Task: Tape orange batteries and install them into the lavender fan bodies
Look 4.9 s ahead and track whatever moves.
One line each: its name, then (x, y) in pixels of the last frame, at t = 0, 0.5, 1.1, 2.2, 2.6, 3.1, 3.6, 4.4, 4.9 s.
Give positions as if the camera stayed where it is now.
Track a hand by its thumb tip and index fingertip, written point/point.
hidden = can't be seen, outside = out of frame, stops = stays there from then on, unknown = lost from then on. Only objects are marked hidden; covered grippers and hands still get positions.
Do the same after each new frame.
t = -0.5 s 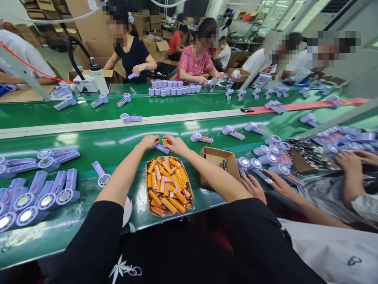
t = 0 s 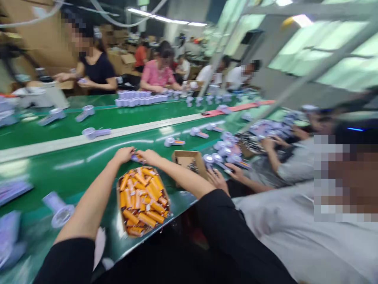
white tape roll: (99, 245) (93, 245) (87, 246) (96, 219) (108, 243) stops
lavender fan body: (136, 157) (141, 154) (128, 165) stops
orange battery: (139, 156) (147, 157) (136, 166) stops
lavender fan body: (58, 210) (58, 210) (58, 210) (58, 210) (58, 210) (101, 175) (113, 174) (118, 166) (122, 166)
orange battery: hidden hidden (153, 169) (139, 186) (172, 162) (142, 160) (121, 163) (129, 156) (131, 161)
left hand: (137, 152)/(134, 154) (127, 158)/(131, 150) (87, 274)/(95, 240) (108, 230)/(102, 215) (100, 232)/(92, 221) (98, 185)/(105, 178) (113, 170)/(113, 172) (115, 160)/(116, 160) (118, 158)/(118, 158)
right hand: (139, 163)/(136, 157) (140, 150)/(140, 149) (149, 175)/(149, 169) (117, 196)/(124, 188) (154, 167)/(158, 155) (129, 172)/(132, 160) (114, 172)/(111, 166) (122, 166)/(118, 160) (125, 167)/(120, 164)

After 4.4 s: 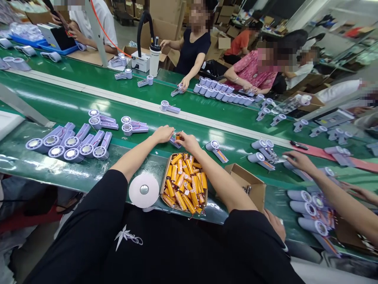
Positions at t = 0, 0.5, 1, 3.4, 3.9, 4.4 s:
white tape roll: (144, 190) (144, 190) (144, 190) (134, 156) (137, 156) (137, 156)
lavender fan body: (175, 140) (177, 143) (178, 139) (208, 145) stops
orange battery: (179, 137) (178, 141) (212, 153) stops
left hand: (173, 134)/(172, 135) (175, 134)/(174, 134) (172, 138)/(173, 132) (134, 170)/(134, 158) (136, 170)/(138, 156) (137, 170)/(137, 156)
right hand: (175, 142)/(174, 136) (176, 145)/(173, 140) (191, 141)/(188, 142) (256, 150)/(258, 153) (265, 145)/(261, 144) (264, 137)/(263, 139)

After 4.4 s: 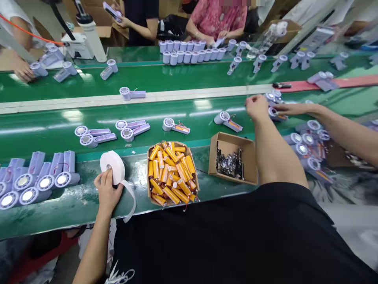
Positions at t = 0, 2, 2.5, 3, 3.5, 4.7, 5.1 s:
white tape roll: (112, 167) (121, 178) (121, 178) (121, 178) (121, 178) hidden (122, 176)
small black tool: hidden hidden (130, 190) (42, 184) outside hidden hidden
left hand: (120, 181)/(113, 167) (151, 220)/(154, 193) (130, 201)/(139, 202) unknown
right hand: (239, 94)/(239, 97) (174, 207)/(176, 210) (131, 193)/(134, 193) (157, 195)/(159, 191) (154, 192)/(157, 190) (133, 216)/(138, 216) (155, 155)/(152, 154)

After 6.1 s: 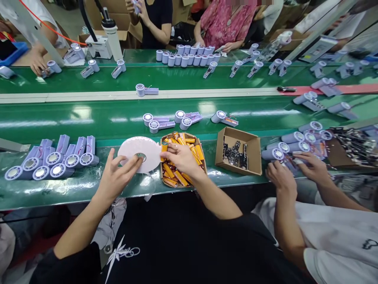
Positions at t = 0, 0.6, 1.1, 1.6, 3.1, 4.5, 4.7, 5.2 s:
white tape roll: (139, 155) (150, 168) (124, 164) (124, 164) (124, 164) (124, 164) (124, 164) (119, 165)
lavender fan body: (155, 119) (155, 119) (155, 119) (155, 119) (168, 117) (154, 125) (152, 125) (168, 120)
lavender fan body: (186, 115) (186, 115) (186, 115) (208, 115) (67, 188) stops
lavender fan body: (190, 121) (190, 121) (190, 121) (211, 119) (84, 182) stops
orange battery: (164, 151) (183, 138) (259, 144) (241, 159) (233, 162) (152, 124) (152, 124) (153, 127)
left hand: (132, 165)/(143, 160) (146, 181)/(156, 169) (151, 144)/(151, 135) (195, 128)/(200, 118) (158, 123)/(164, 121) (149, 121)/(150, 122) (150, 119)/(152, 120) (122, 182)/(124, 171)
right hand: (157, 153)/(171, 155) (185, 126)/(179, 125) (235, 147)/(235, 145) (229, 156)/(236, 151) (217, 163)/(218, 155) (154, 128)/(152, 124) (152, 130)/(151, 127) (170, 158)/(167, 157)

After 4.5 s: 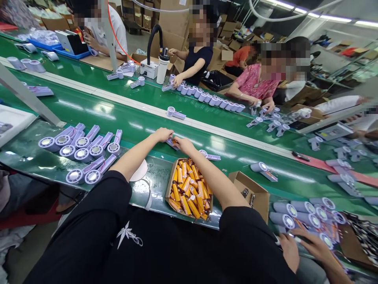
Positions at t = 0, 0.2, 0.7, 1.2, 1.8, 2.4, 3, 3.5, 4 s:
white tape roll: (139, 170) (139, 170) (135, 168) (141, 161) (160, 173) (161, 173) (170, 189) (140, 172) (140, 172)
lavender fan body: (172, 142) (170, 141) (196, 146) stops
lavender fan body: (209, 155) (209, 155) (209, 155) (209, 155) (209, 155) (209, 155) (209, 155) (209, 155) (241, 158)
orange battery: (175, 142) (180, 144) (201, 152) stops
orange battery: hidden hidden hidden hidden hidden (191, 177) (211, 165) (259, 206) (268, 222)
left hand: (170, 138)/(170, 138) (172, 136)/(173, 137) (127, 183)/(133, 174) (143, 178)/(141, 161) (148, 186)/(159, 175) (145, 182)/(161, 176) (166, 202)/(167, 187) (190, 170)/(192, 164) (213, 158)/(217, 158)
right hand: (173, 146)/(172, 141) (170, 146)/(170, 143) (185, 180)/(181, 177) (164, 197)/(162, 195) unknown

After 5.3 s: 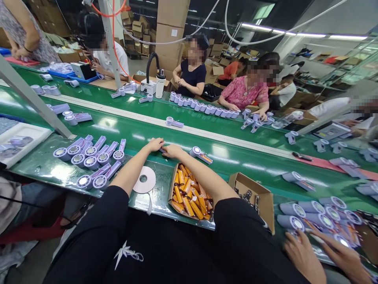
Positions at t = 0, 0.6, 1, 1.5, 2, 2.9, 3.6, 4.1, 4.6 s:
white tape roll: (144, 179) (143, 173) (153, 160) (163, 170) (161, 172) (176, 207) (151, 179) stops
lavender fan body: (162, 148) (181, 153) stops
lavender fan body: (106, 176) (106, 176) (106, 176) (106, 176) (106, 176) (106, 176) (119, 172) (158, 150) (163, 150)
orange battery: hidden hidden hidden hidden (191, 170) (235, 161) (223, 185) (197, 161) (177, 142)
left hand: (166, 146)/(164, 143) (139, 192)/(142, 181) (152, 177)/(155, 165) (160, 186)/(162, 174) (159, 186)/(163, 175) (164, 207)/(176, 200) (118, 175)/(120, 177) (156, 149)/(159, 150) (163, 151)/(165, 149)
right hand: (163, 154)/(161, 150) (190, 186)/(187, 183) (161, 212)/(163, 213) (183, 177)/(180, 176) (189, 171)/(189, 160) (223, 166)/(231, 156) (217, 187)/(227, 178) unknown

